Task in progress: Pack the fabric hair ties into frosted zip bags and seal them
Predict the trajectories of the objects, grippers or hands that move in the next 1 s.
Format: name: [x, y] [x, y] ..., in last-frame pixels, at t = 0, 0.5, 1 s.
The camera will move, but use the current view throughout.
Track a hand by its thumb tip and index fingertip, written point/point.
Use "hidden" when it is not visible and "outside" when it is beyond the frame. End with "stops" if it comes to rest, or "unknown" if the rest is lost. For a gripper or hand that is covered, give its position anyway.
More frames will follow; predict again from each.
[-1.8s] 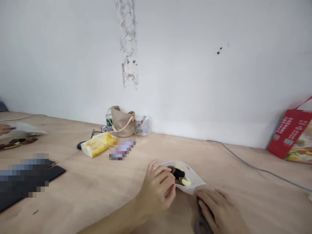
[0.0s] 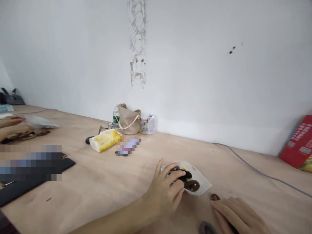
brown fabric hair tie: [215, 198] [204, 196] [193, 193]

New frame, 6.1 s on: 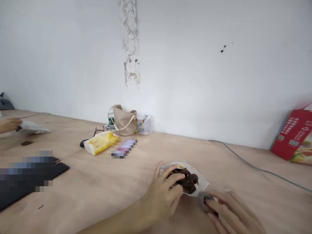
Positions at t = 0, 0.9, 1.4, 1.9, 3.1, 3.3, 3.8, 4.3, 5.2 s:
frosted zip bag: [188, 177] [186, 179] [187, 178] [187, 178] [188, 176] [181, 170] [186, 177] [188, 178] [175, 190]
gray fabric hair tie: hidden [231, 203] [227, 206] [225, 197] [192, 177] [192, 177] [192, 177] hidden hidden
black fabric hair tie: hidden [208, 208] [208, 208] [208, 208] [195, 194] [184, 175] hidden hidden hidden
left hand: [180, 191]/[182, 195] [181, 192]/[181, 196] [181, 192]/[181, 195] [181, 192]/[181, 196] [180, 191]/[182, 194] [179, 190]/[181, 192] [175, 180]/[177, 183] [165, 167]/[161, 166] [170, 176]/[167, 183]

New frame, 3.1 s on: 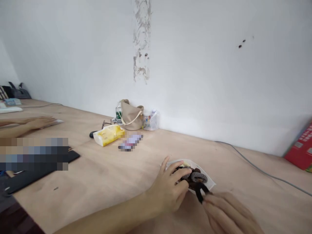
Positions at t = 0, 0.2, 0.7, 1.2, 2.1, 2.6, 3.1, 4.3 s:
frosted zip bag: [194, 174] [187, 168] [191, 175] [194, 176] [182, 187] [197, 164] [179, 186] [186, 196]
black fabric hair tie: [201, 192] [191, 173] hidden hidden hidden hidden hidden hidden
left hand: [185, 188]/[187, 191] [184, 187]/[186, 188] [182, 177]/[183, 180] [171, 163]/[167, 162] [177, 172]/[174, 179] [162, 150]/[160, 153] [209, 213]/[203, 225] [189, 194]/[190, 175]
right hand: [207, 206]/[196, 200] [198, 187]/[184, 185] [215, 185]/[208, 181] [225, 179]/[224, 174] [182, 170]/[176, 178] [241, 181]/[229, 178] [211, 181]/[210, 192] [186, 202]/[185, 177]

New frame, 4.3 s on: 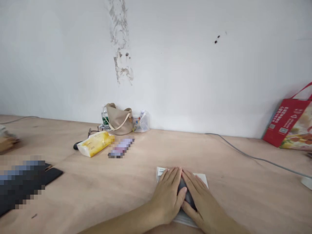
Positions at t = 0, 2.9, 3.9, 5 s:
frosted zip bag: [182, 194] [201, 182] [185, 185] [189, 186]
left hand: [185, 190]/[184, 171] [188, 179]/[187, 185] [154, 170]/[153, 179] [166, 181]/[169, 187]

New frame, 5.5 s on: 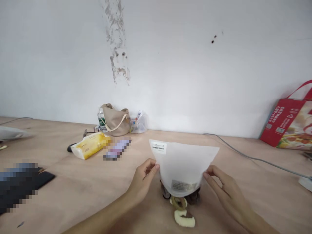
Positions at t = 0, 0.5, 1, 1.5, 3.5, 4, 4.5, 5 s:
frosted zip bag: [182, 167] [178, 150] [176, 159] [179, 174] [183, 171] [183, 171] [185, 173] [183, 174]
brown fabric hair tie: hidden hidden hidden hidden hidden [194, 199] [192, 204] [180, 173]
left hand: [160, 165]/[162, 170] [164, 144]/[162, 147] [165, 155]/[166, 159] [165, 172]/[168, 171] stops
right hand: [204, 175]/[201, 179] [192, 147]/[191, 147] [192, 160]/[187, 158] unknown

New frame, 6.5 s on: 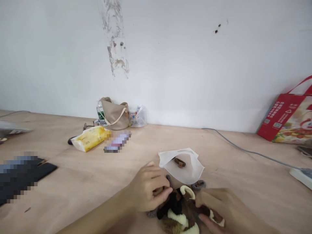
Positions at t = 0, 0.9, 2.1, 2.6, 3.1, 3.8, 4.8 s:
dark brown fabric hair tie: [203, 211] [177, 165] hidden hidden hidden hidden hidden
cream fabric hair tie: [188, 192] [188, 192] [188, 192] [190, 168] [175, 166] stops
black fabric hair tie: [175, 201] [175, 201] [177, 200] [176, 189] [185, 196] [189, 166] [189, 166]
gray fabric hair tie: hidden [199, 211] [199, 211] [199, 211] hidden hidden [192, 176]
left hand: [171, 188]/[169, 194] [143, 181]/[150, 185] [167, 205]/[179, 207] [168, 197]/[174, 198] [179, 198]/[184, 204] [174, 200]/[177, 197] [161, 198]/[166, 198]
right hand: [201, 207]/[199, 211] [214, 172]/[209, 171] [196, 174]/[190, 166] [197, 179]/[190, 176] [188, 204]/[181, 203] [188, 196]/[177, 193] [188, 196]/[184, 202]

